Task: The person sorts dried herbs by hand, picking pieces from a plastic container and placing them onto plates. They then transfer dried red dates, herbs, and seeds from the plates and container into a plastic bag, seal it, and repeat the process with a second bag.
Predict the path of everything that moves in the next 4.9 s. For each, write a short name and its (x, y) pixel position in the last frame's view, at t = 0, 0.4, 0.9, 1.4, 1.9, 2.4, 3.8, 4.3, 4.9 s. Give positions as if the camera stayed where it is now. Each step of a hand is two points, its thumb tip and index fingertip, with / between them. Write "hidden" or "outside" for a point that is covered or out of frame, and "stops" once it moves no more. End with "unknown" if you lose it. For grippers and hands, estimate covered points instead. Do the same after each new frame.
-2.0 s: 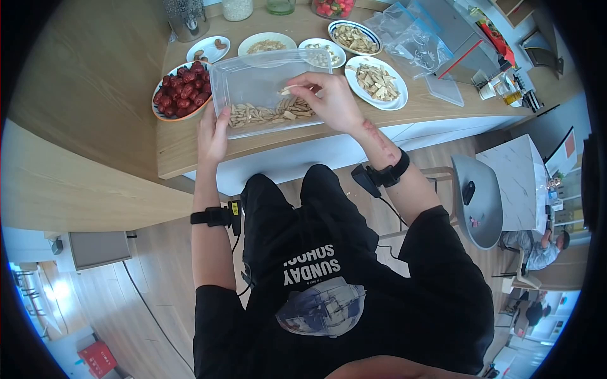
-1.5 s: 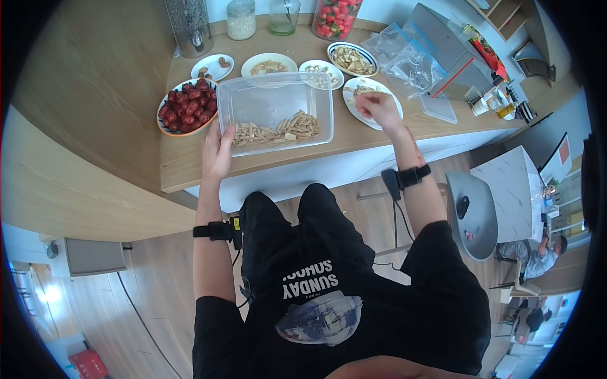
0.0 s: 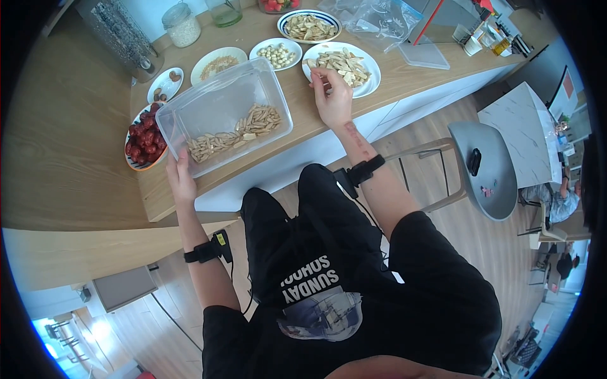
right hand: (315, 76)/(314, 70) (316, 78)/(317, 69) (321, 72)/(326, 69) (318, 74)/(322, 72) (332, 72)/(349, 56) (245, 126)/(239, 120) (237, 162)/(237, 154) (231, 128)/(228, 124) (313, 19)/(314, 15)

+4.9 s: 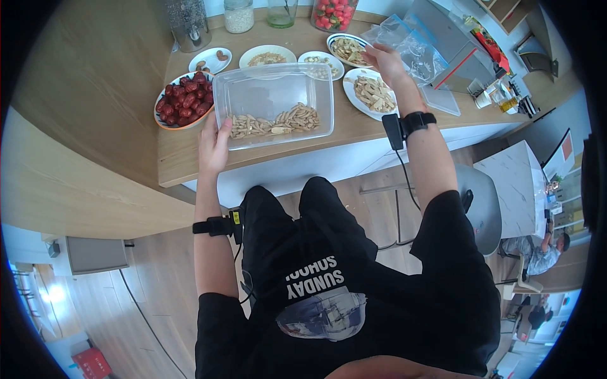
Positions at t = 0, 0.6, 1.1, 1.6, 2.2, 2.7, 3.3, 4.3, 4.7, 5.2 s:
pale dried herb slice: (277, 130) (277, 130) (284, 133) (292, 137) (296, 113) (301, 101) (307, 86) (385, 84) hidden hidden
right hand: (367, 46)/(366, 43) (286, 132)/(278, 129) (279, 139)/(274, 138) (290, 145)/(282, 141) (291, 102)/(285, 111) (304, 126)/(307, 119) (315, 94)/(318, 92) (385, 83)/(381, 85) (369, 88)/(376, 88) (372, 85)/(379, 85)

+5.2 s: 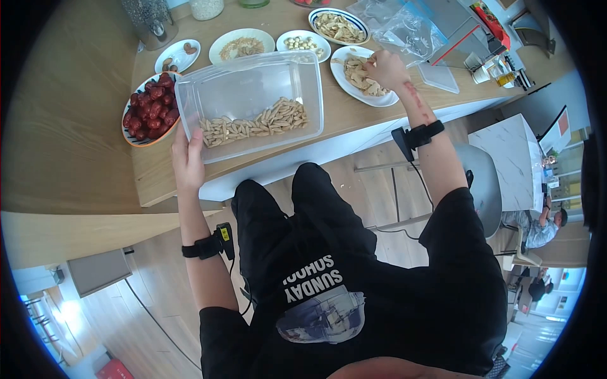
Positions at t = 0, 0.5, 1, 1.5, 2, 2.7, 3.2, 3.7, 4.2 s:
right hand: (364, 65)/(372, 65) (366, 16)/(365, 19) (374, 44)/(376, 38) (235, 137)/(222, 134) (245, 134)/(235, 132) (235, 137)/(227, 138) (235, 138)/(229, 133) (319, 30)/(319, 31) (315, 13)/(313, 6)

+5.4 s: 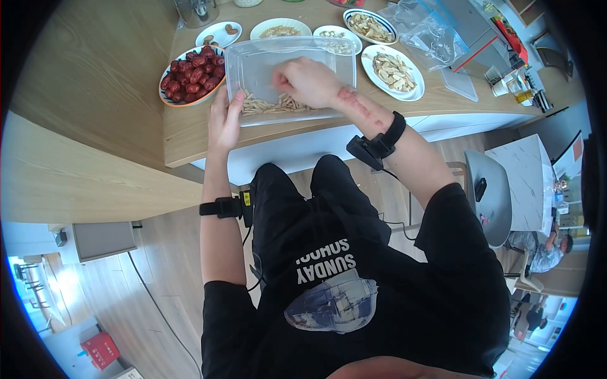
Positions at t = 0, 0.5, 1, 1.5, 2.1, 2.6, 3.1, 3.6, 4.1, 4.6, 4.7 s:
left hand: (240, 91)/(239, 91) (238, 92)/(236, 84) (240, 89)/(239, 90) (240, 90)/(238, 91) (238, 91)/(237, 82) (238, 91)/(236, 81) (237, 90)/(233, 78) (237, 90)/(235, 81) stops
right hand: (282, 85)/(282, 84) (280, 117)/(282, 120) (272, 118)/(269, 116) (254, 109)/(251, 105) (338, 62)/(336, 59) (396, 44)/(394, 43) (320, 91)/(314, 87) (276, 81)/(265, 76) (293, 97)/(286, 94) (291, 86)/(288, 83) (276, 87)/(274, 83)

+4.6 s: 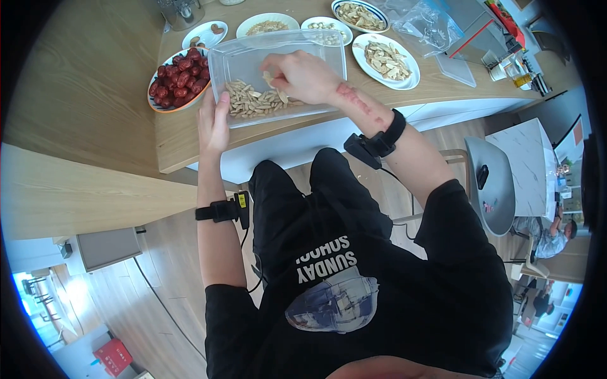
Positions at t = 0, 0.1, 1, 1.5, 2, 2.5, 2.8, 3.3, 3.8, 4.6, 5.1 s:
pale dried herb slice: (283, 97) (283, 97) (283, 97) (265, 91) (272, 77) (389, 32) (403, 41) (402, 33) hidden hidden hidden
right hand: (278, 83)/(275, 79) (264, 85)/(261, 80) (284, 95)/(292, 93) (273, 90)/(273, 85) (275, 85)/(277, 78) (392, 27)/(383, 31) (402, 39)/(395, 43) (403, 32)/(397, 33) (411, 22)/(403, 26) (349, 64)/(334, 80) (340, 67)/(335, 72)

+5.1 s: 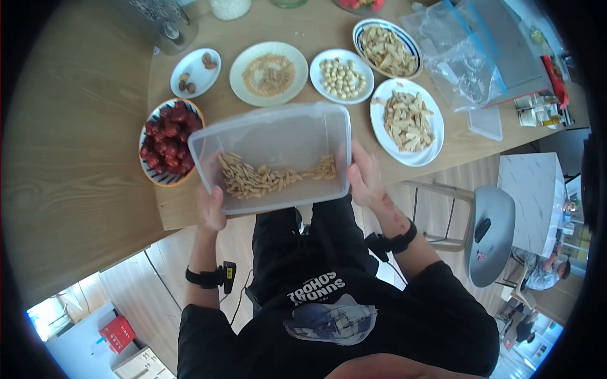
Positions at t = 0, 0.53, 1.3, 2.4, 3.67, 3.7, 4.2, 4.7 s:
clear plastic container: (273, 158) (274, 156) (283, 150) stops
left hand: (216, 186)/(218, 154) (220, 184)/(214, 154) (233, 193)/(224, 174) (223, 171)/(220, 153) (231, 173)/(223, 149) stops
right hand: (346, 166)/(342, 154) (343, 156)/(339, 152) (308, 169)/(314, 166) (271, 130)/(264, 141) (277, 183)/(270, 179) (277, 182)/(270, 178) (344, 63)/(348, 57) (312, 161)/(302, 153)

